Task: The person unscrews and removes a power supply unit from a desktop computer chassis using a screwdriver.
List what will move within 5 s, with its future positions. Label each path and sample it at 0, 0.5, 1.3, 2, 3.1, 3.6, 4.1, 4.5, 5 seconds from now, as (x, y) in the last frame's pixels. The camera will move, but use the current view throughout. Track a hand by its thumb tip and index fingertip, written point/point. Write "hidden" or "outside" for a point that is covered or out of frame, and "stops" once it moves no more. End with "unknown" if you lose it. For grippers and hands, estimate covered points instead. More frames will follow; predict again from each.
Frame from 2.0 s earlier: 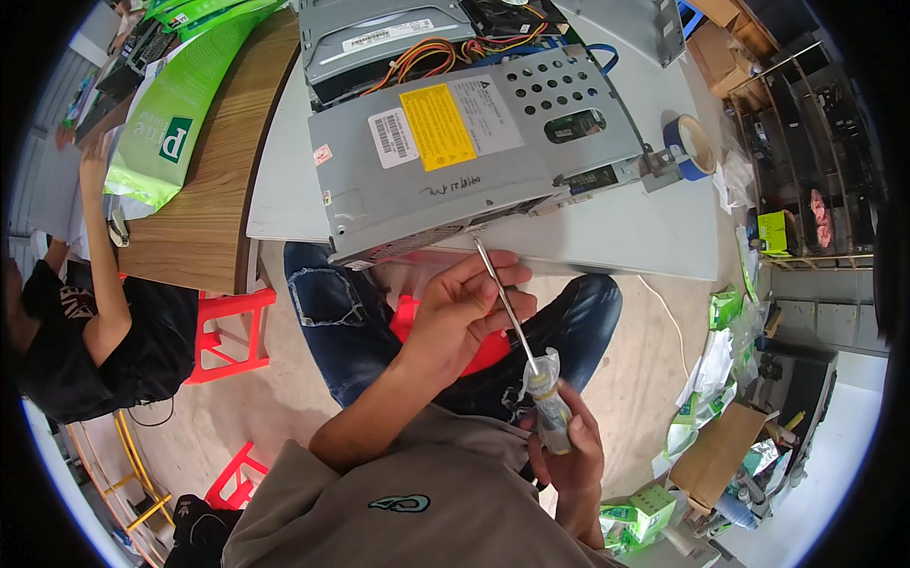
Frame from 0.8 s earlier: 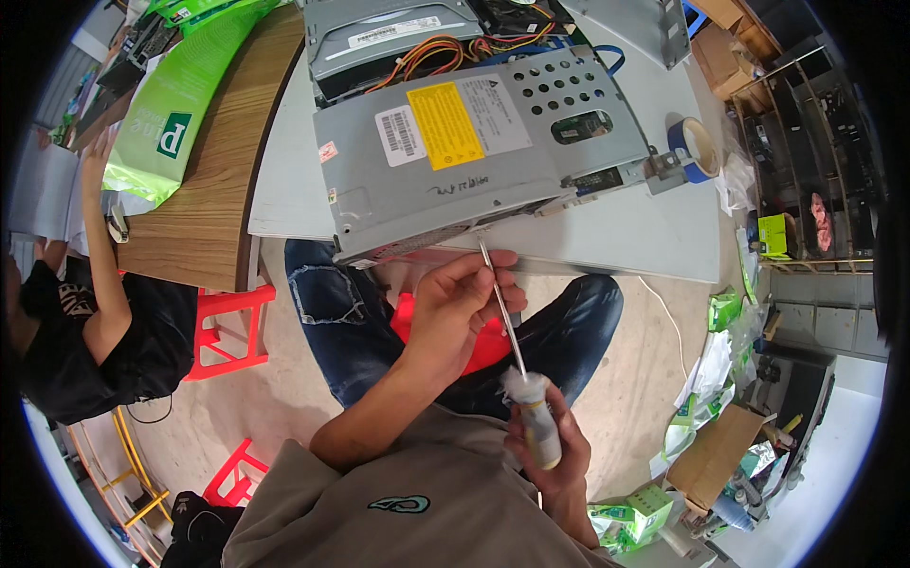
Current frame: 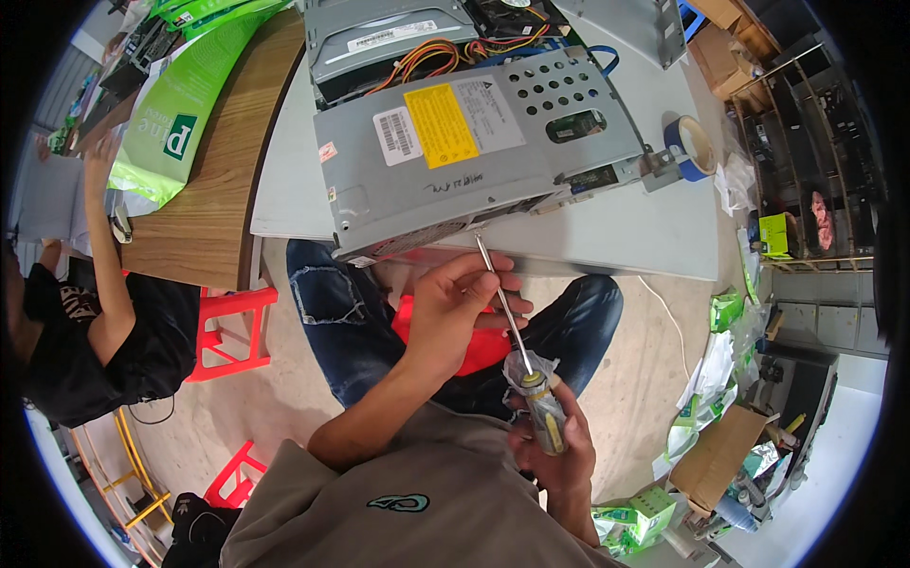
screwdriver with plastic-wrapped yellow and gray handle: (533, 383) (546, 388) (719, 285) (557, 380) (539, 373) (536, 378) (541, 382) (543, 385) (550, 379)
left hand: (497, 275)/(509, 264) (470, 255)/(506, 258) (461, 270)/(483, 272) (507, 272)/(533, 265) (501, 274)/(516, 267) (507, 274)/(513, 269) (506, 274)/(512, 266) (510, 280)/(520, 270) (524, 287)/(530, 277)
right hand: (577, 422)/(546, 378) (534, 434)/(558, 401) (714, 310)/(728, 290) (562, 414)/(575, 385) (570, 409)/(551, 379) (573, 408)/(537, 389) (574, 416)/(544, 378) (535, 423)/(568, 370) (540, 411)/(576, 390)

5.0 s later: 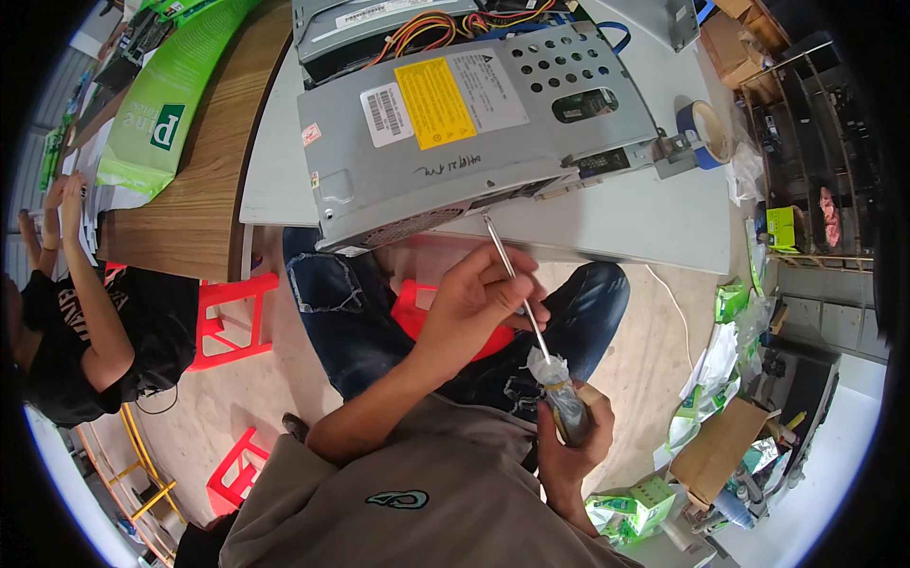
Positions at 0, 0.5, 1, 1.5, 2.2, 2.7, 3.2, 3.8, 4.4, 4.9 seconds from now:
screwdriver with plastic-wrapped yellow and gray handle: (552, 375) (550, 374) (545, 370) (530, 380) (543, 377) (542, 378) (536, 375) (640, 366) (721, 272) (710, 286)
left hand: (526, 278)/(533, 267) (526, 284)/(530, 259) (523, 284)/(530, 254) (511, 285)/(516, 262) (517, 279)/(521, 261) (516, 273)/(522, 259) (511, 277)/(521, 258) (516, 282)/(532, 260) (501, 293)/(516, 284) (345, 218)/(329, 184)
right hand: (541, 406)/(579, 386) (549, 409)/(579, 379) (578, 413)/(569, 372) (563, 422)/(563, 374) (560, 419)/(570, 379) (567, 416)/(559, 382) (568, 411)/(562, 370) (645, 404)/(653, 369) (729, 299)/(730, 278) (699, 333)/(717, 274)

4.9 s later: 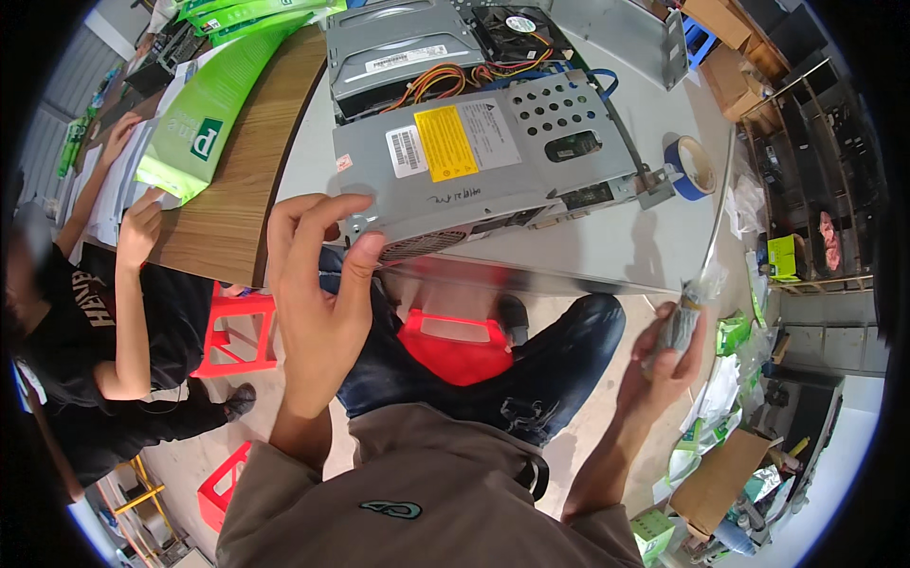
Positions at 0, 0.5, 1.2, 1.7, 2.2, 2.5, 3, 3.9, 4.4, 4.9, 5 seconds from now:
screwdriver with plastic-wrapped yellow and gray handle: (690, 301) (612, 164) (615, 166) (590, 134) (591, 147) (603, 165) (599, 169) (554, 85) (571, 77) outside (630, 9)
gray power supply unit with yellow label and cables: (438, 159) (437, 163) (433, 159) (440, 157) (437, 156) (435, 150) (435, 152) (418, 140) (414, 124) (449, 96) (467, 106)
left hand: (369, 233)/(357, 204) (384, 138)/(380, 110) (369, 177)/(386, 124) (371, 152)/(393, 119) (375, 126)/(392, 96) (375, 119)/(378, 84) (367, 128)/(368, 101) (348, 120)/(348, 72) (343, 90)/(336, 45) (347, 44)/(351, 18) (367, 61)/(371, 32)
right hand: (679, 343)/(698, 291) (573, 208)/(618, 154) (575, 206)/(625, 158) (570, 185)/(602, 134) (563, 195)/(608, 139) (561, 209)/(622, 164) (561, 215)/(621, 169) (537, 148)/(584, 80) (537, 134)/(596, 68) (591, 39)/outside (616, 56)/(652, 7)

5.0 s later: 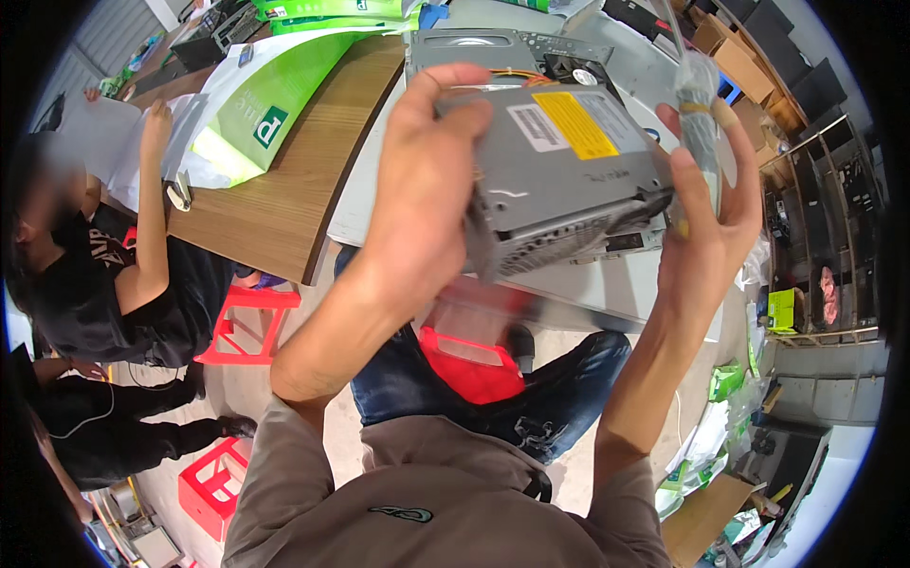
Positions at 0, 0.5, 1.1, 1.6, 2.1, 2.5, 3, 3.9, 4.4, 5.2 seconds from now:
screwdriver with plastic-wrapped yellow and gray handle: (694, 105) (659, 81) (615, 122) hidden hidden hidden hidden (595, 151) (612, 137) (612, 141)
gray power supply unit with yellow label and cables: (562, 163) (564, 173) (448, 89) (456, 75) (471, 105) (475, 120) (454, 120) (413, 121) (394, 157) hidden
left hand: (486, 105)/(483, 75) (612, 307)/(557, 130) (365, 41)/(395, 39) (392, 3)/(417, 10) outside outside/(455, 12) outside/(462, 16) (303, 87)/(349, 70) (270, 126)/(339, 66) outside
right hand: (678, 145)/(708, 103) (669, 116)/(675, 84) (622, 156)/(628, 119) (554, 135)/(569, 109) (553, 152)/(585, 99) (557, 146)/(580, 86) (562, 145)/(573, 84) (580, 157)/(599, 144) (608, 162)/(609, 128) (601, 144)/(624, 86)

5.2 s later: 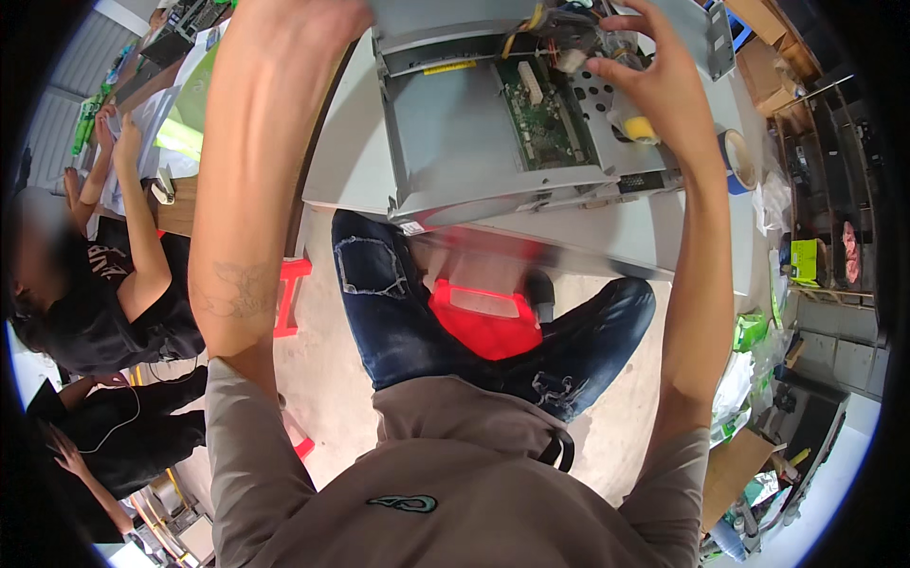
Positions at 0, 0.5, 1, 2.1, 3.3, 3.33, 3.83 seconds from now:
right hand: (610, 69)/(631, 3) (660, 55)/outside outside outside (483, 61)/outside (482, 61)/outside outside

